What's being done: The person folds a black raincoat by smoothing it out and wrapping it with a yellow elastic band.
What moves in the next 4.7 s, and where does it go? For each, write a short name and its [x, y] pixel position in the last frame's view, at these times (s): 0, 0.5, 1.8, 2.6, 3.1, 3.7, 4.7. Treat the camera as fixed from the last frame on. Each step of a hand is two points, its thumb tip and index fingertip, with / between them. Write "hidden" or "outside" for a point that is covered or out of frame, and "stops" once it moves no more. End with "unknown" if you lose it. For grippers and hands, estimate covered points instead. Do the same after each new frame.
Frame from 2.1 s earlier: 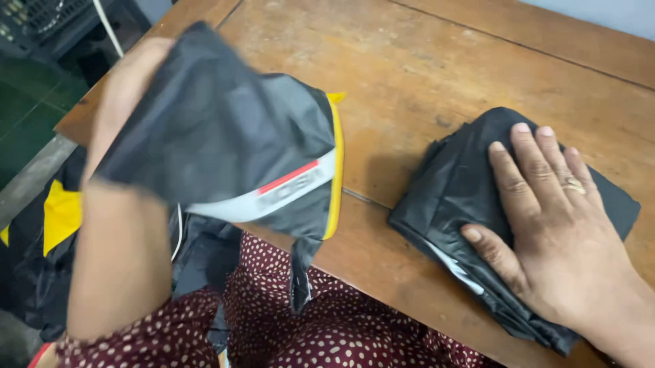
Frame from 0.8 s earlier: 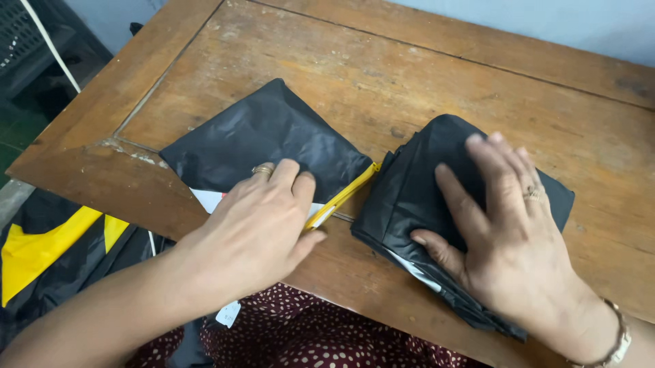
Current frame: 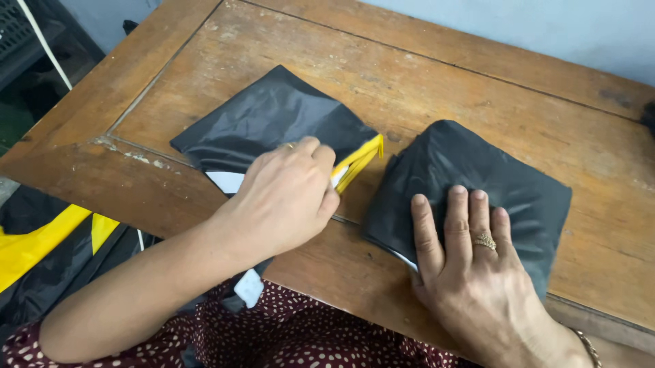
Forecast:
black VISION pouch with yellow zipper: [274, 131] [271, 109] [313, 125] [328, 123] [329, 103] [331, 91] [323, 100]
folded black raincoat: [466, 210] [467, 199] [444, 218] [441, 206] [435, 218] [445, 214] [439, 219]
left hand: [327, 187]/[318, 178] [312, 142]/[301, 148] [385, 213]/[388, 196] [350, 255]/[312, 231] [364, 221]/[333, 182] [364, 202]/[352, 176] [373, 221]/[371, 208]
right hand: [416, 251]/[425, 201] [462, 264]/[474, 194] [419, 270]/[391, 227] [424, 248]/[422, 207] [435, 253]/[443, 189] [452, 247]/[469, 188] [447, 254]/[472, 190]

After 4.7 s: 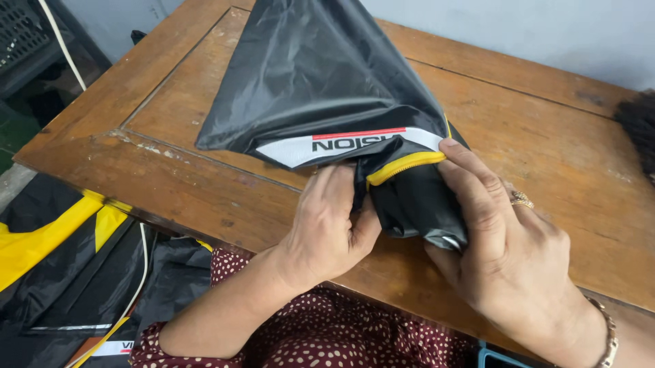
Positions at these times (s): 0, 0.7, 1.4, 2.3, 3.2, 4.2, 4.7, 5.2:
black VISION pouch with yellow zipper: [322, 90] [313, 137] [295, 144] [281, 152] [281, 175] [279, 182] [272, 186] [272, 170]
folded black raincoat: [425, 189] [434, 179] [415, 184] [401, 185] [407, 190] [408, 194] [408, 190] [405, 190]
left hand: [368, 200]/[366, 188] [382, 222]/[361, 214] [341, 231]/[321, 189] [334, 232]/[317, 218] [336, 244]/[319, 250] [334, 256]/[318, 273] [337, 260]/[318, 271] [344, 294]/[320, 306]
right hand: [434, 229]/[454, 166] [431, 210]/[405, 174] [393, 209]/[362, 187] [373, 230]/[348, 213] [368, 240]/[352, 225] [354, 247]/[350, 235] [341, 262]/[337, 219] [345, 256]/[339, 218]

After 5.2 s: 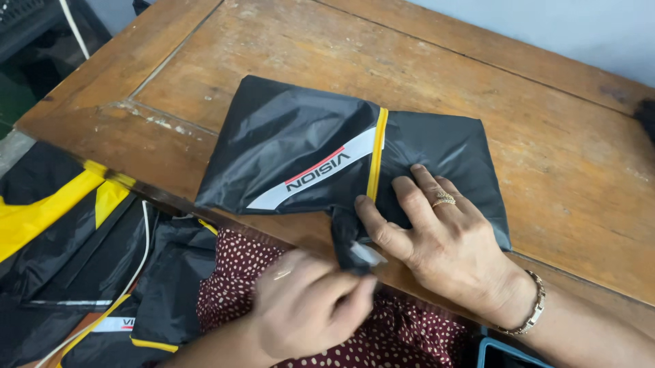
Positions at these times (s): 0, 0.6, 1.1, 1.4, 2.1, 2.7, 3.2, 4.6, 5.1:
black VISION pouch with yellow zipper: [294, 148] [298, 146] [289, 140] [285, 137] [282, 170] [279, 175] [282, 192] [290, 162] [294, 166]
folded black raincoat: [432, 176] [433, 175] [427, 178] [418, 184] [424, 180] [423, 181] [424, 179] [426, 182] [430, 182]
left hand: [363, 279]/[337, 289] [343, 238]/[342, 217] [360, 201]/[335, 200] [335, 195]/[335, 186] [337, 236]/[339, 224] [354, 255]/[348, 253] [370, 263]/[365, 265] [349, 240]/[339, 233] [361, 242]/[350, 240]
right hand: [365, 240]/[361, 202] [391, 218]/[367, 196] [393, 216]/[375, 195] [395, 232]/[370, 208] [393, 219]/[364, 204] [376, 231]/[363, 203] [361, 248]/[364, 202] [351, 247]/[367, 215] [374, 223]/[379, 218]

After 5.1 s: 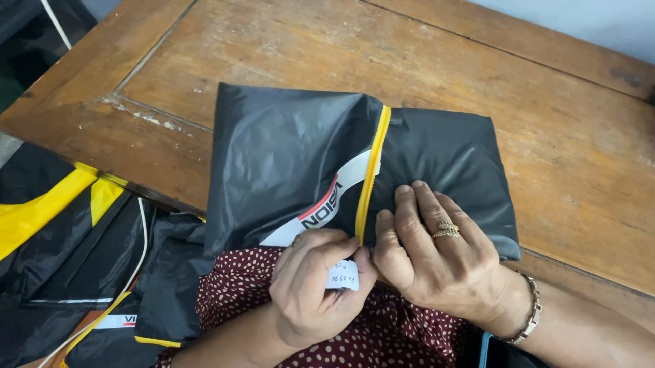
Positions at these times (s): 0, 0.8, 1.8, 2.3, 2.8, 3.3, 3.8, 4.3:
black VISION pouch with yellow zipper: [292, 167] [293, 164] [296, 168] [307, 156] [417, 0] outside outside outside
folded black raincoat: [438, 181] [439, 181] [447, 181] [475, 187] [520, 194] [547, 185] [505, 171] [570, 100]
left hand: [365, 246]/[353, 244] [356, 240]/[351, 236] [376, 239]/[365, 239] [401, 243]/[403, 241] outside [608, 111]/[597, 104] [519, 98]/[547, 81] outside
right hand: [379, 225]/[384, 221] [354, 253]/[376, 217] [377, 249]/[392, 215] [429, 226]/[416, 203] [564, 164]/[583, 124] [654, 79]/outside [586, 67]/[595, 74] outside

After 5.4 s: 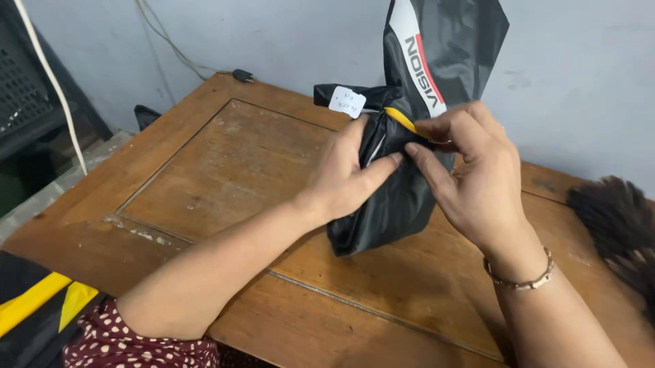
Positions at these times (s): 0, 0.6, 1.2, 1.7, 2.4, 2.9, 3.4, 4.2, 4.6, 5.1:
black VISION pouch with yellow zipper: [442, 56] [428, 63] [444, 65] [443, 96] [431, 92] [426, 91] [420, 112] [416, 97] [411, 84] [427, 83]
folded black raincoat: [387, 194] [389, 206] [377, 227] [393, 234] [408, 232] [402, 235] [416, 237] [403, 215] [378, 189] [391, 173]
left hand: [398, 156]/[390, 133] [378, 159]/[378, 150] [396, 151]/[370, 113] [400, 162]/[387, 152] [409, 169]/[404, 158] [407, 171]/[403, 161] [407, 174]/[400, 170] [387, 155]/[370, 153] [361, 129]/[337, 113] [376, 130]/[328, 125]
right hand: [413, 144]/[421, 131] [399, 147]/[404, 141] [425, 139]/[427, 150] [407, 134]/[407, 135] [409, 138]/[404, 136] [409, 137]/[404, 135] [418, 154]/[413, 149] [441, 149]/[448, 147] [416, 158]/[417, 124] [418, 153]/[426, 116]

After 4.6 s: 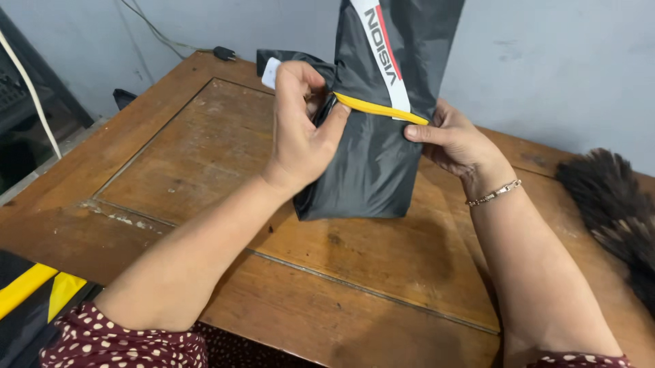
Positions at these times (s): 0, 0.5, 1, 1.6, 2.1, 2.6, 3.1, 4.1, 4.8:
black VISION pouch with yellow zipper: [394, 53] [411, 53] [424, 63] [429, 66] [431, 63] [418, 59] [422, 59] [395, 52] [405, 62]
folded black raincoat: [363, 166] [377, 149] [380, 158] [389, 162] [387, 163] [400, 172] [396, 174] [390, 145] [377, 172]
left hand: [343, 102]/[317, 84] [359, 104]/[310, 101] [378, 139]/[361, 110] [380, 137]/[353, 127] [378, 139]/[360, 106] [384, 143]/[375, 112] [386, 144]/[385, 108] [381, 133]/[335, 88] [388, 145]/[356, 100]
right hand: [402, 133]/[402, 98] [404, 128]/[412, 89] [411, 152]/[409, 94] [412, 155]/[410, 93] [414, 146]/[412, 96] [432, 145]/[422, 131] [428, 148]/[416, 130] [421, 108]/[414, 85] [389, 115]/[388, 97]

